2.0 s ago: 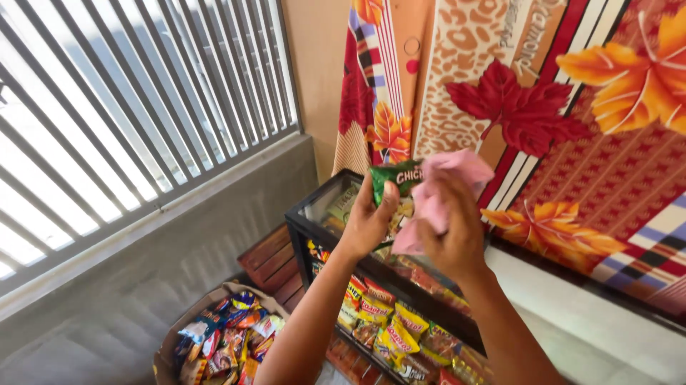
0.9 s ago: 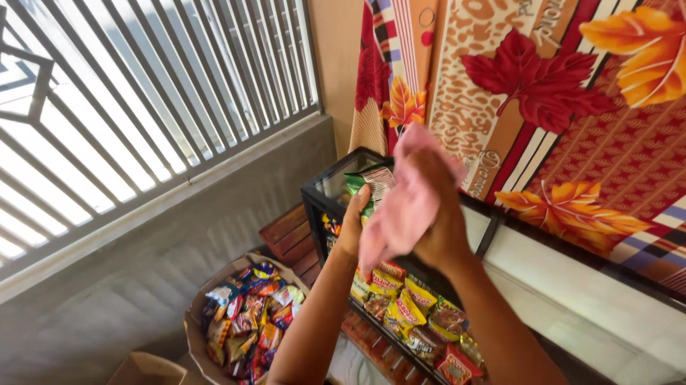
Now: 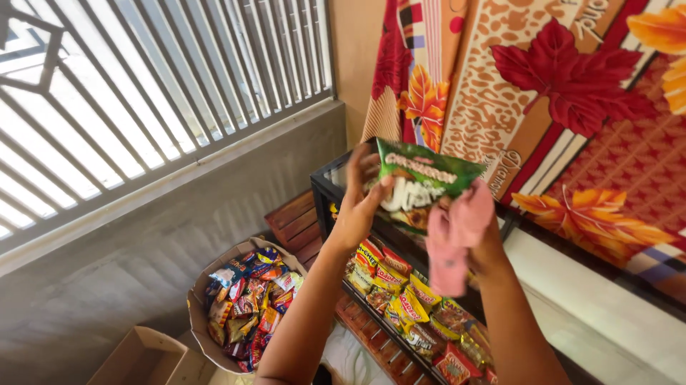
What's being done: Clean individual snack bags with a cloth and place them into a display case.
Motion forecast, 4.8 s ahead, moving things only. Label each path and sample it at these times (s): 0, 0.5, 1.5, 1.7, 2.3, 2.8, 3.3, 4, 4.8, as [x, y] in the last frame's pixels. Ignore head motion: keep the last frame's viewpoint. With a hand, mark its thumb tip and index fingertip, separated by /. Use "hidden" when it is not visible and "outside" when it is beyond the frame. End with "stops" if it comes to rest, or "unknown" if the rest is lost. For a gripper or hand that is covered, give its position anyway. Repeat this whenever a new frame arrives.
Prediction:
pink cloth: [456, 233] [407, 206] [453, 326] outside outside [490, 379] [489, 377] [502, 367] outside
green Chicharron snack bag: [421, 187] [401, 164] [414, 288] [435, 363] outside [465, 354] [467, 352] [474, 350] [483, 353]
left hand: [378, 177]/[371, 150] [398, 185]/[380, 168] [397, 277]/[395, 260] [427, 353]/[426, 320] outside/[462, 372] [452, 364]/[445, 351] [462, 337]/[435, 316] [467, 347]/[432, 320] outside/[420, 383]
right hand: [431, 204]/[446, 176] [395, 211]/[399, 178] [465, 303]/[470, 292] [487, 355]/[494, 344] outside [484, 372]/[496, 359] [486, 367]/[498, 357] [501, 346]/[505, 342] outside

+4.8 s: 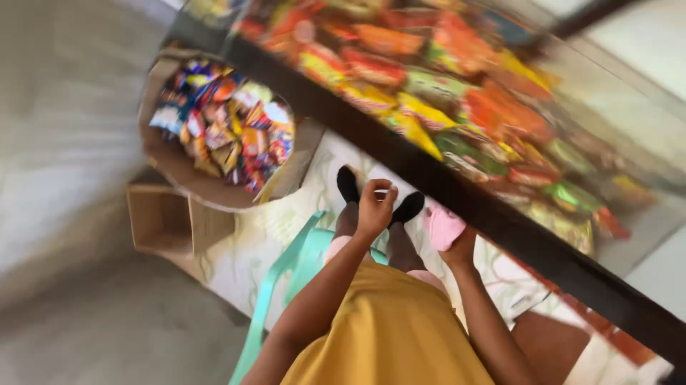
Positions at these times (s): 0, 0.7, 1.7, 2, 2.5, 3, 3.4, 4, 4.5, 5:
pink cloth: [444, 226] [279, 199] [249, 170] [256, 172] [249, 171] [153, 203] outside hidden hidden hidden
black and blue fun-size snack bag: hidden hidden [244, 175] [240, 177] [234, 183] [143, 211] outside hidden hidden hidden
left hand: [394, 188]/[388, 183] [260, 210]/[262, 209] [249, 180]/[236, 180] [241, 179]/[238, 181] [222, 182]/[231, 179] [130, 207]/[153, 176] outside unknown
right hand: [436, 220]/[438, 199] [272, 196]/[274, 188] [242, 169]/[247, 165] [248, 170]/[256, 169] [239, 177]/[245, 170] [161, 203]/[137, 185] outside unknown

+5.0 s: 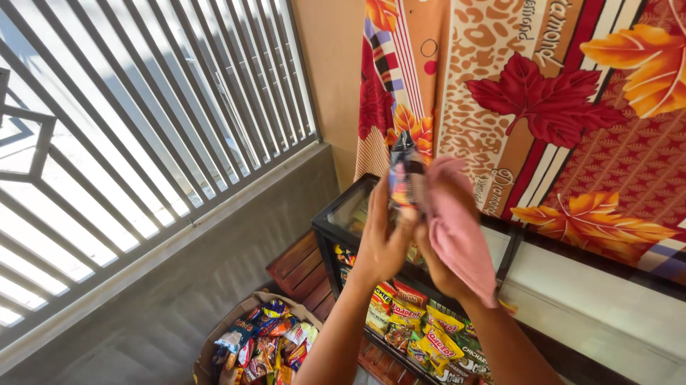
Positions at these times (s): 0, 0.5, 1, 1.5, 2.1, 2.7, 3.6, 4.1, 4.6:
pink cloth: [459, 230] [435, 223] [398, 224] [464, 233] [406, 235] [502, 309] outside outside outside
black and blue fun-size snack bag: [405, 180] [394, 188] [378, 183] [407, 204] [372, 193] [432, 265] outside outside [603, 354]
left hand: [411, 205]/[396, 174] [379, 194]/[401, 191] [375, 192]/[390, 187] [365, 188]/[376, 180] [380, 209]/[389, 192] [423, 276]/[424, 237] outside outside [599, 368]/[575, 339]
right hand: [427, 188]/[444, 159] [405, 222]/[416, 183] [393, 211]/[391, 192] [421, 216]/[429, 215] [394, 235]/[388, 216] [447, 287]/[450, 254] outside outside [615, 379]/[616, 369]

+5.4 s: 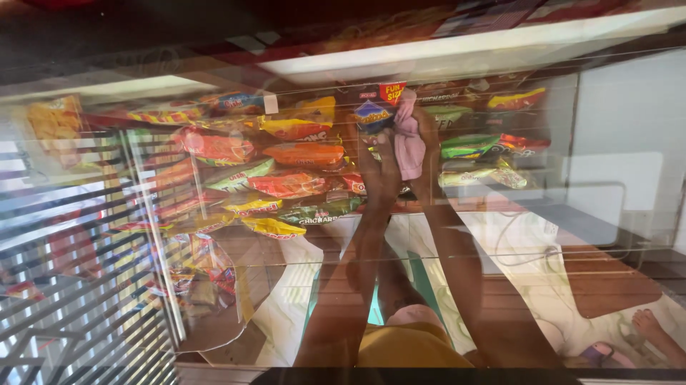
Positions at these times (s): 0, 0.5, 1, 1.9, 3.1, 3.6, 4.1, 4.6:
pink cloth: [407, 142] [419, 139] [435, 206] outside [239, 344] [240, 344] [187, 382] outside
black and blue fun-size snack bag: [376, 110] [380, 106] [376, 133] hidden hidden hidden hidden hidden
yellow Oishi Cracklings bag: outside outside outside outside [205, 376] [211, 370] outside outside
left hand: [383, 137]/[384, 133] [387, 132]/[382, 118] [394, 220]/[388, 193] outside [248, 358]/[242, 367] [254, 357]/[250, 356] outside outside
right hand: [395, 132]/[408, 109] [408, 128]/[419, 104] [416, 203]/[416, 195] outside [235, 354]/[243, 350] [237, 354]/[237, 344] outside/[182, 379] outside

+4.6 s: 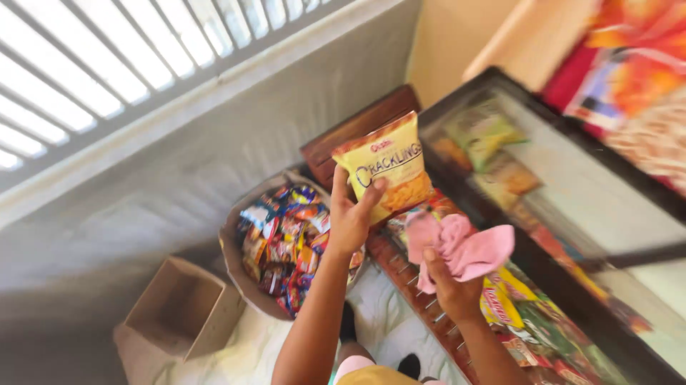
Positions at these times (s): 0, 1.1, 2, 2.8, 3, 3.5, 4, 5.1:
pink cloth: [461, 248] outside outside outside outside outside outside [648, 220]
yellow Oishi Cracklings bag: [386, 169] outside [635, 47] [624, 61] outside [608, 67] [567, 117] [554, 118]
left hand: [381, 182]/[364, 157] outside [615, 50]/[647, 7] [524, 30]/[569, 3] [579, 30]/[562, 4] [584, 56]/[591, 18] [582, 107]/[586, 50] [508, 99]/[512, 66]
right hand: [429, 256]/[433, 250] outside outside outside outside [624, 271]/outside outside [600, 142]/[612, 138]

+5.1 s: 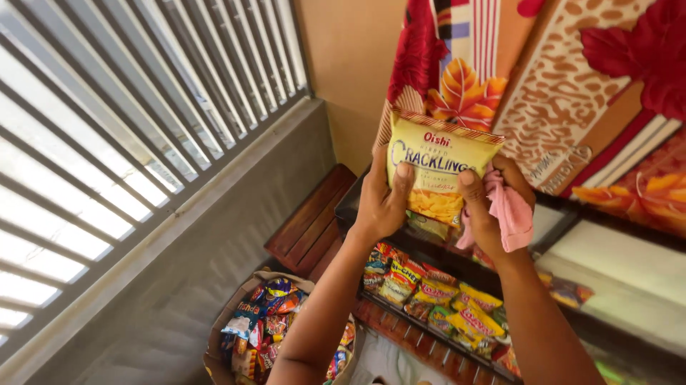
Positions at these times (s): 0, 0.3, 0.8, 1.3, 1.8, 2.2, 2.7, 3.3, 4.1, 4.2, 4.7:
pink cloth: [504, 212] [554, 337] outside outside [626, 350] [594, 314] [593, 327] [599, 332] [600, 368] [597, 381] outside
yellow Oishi Cracklings bag: [437, 169] [513, 259] outside outside [640, 309] [597, 284] [604, 290] [604, 290] [604, 290] [604, 290] hidden
left hand: [408, 166]/[405, 145] [463, 262]/[457, 233] outside outside/[589, 374] [587, 342]/[561, 311] [566, 329]/[551, 306] [574, 316]/[550, 298] [571, 317]/[547, 301] [594, 352]/[578, 334] [596, 370]/[582, 352] outside
right hand: [463, 177]/[471, 172] [500, 302]/[515, 276] outside outside [603, 334]/[612, 324] [586, 302]/[599, 296] [587, 315]/[589, 309] [585, 323]/[599, 319] [587, 355]/[590, 344] [588, 368]/[585, 358] outside

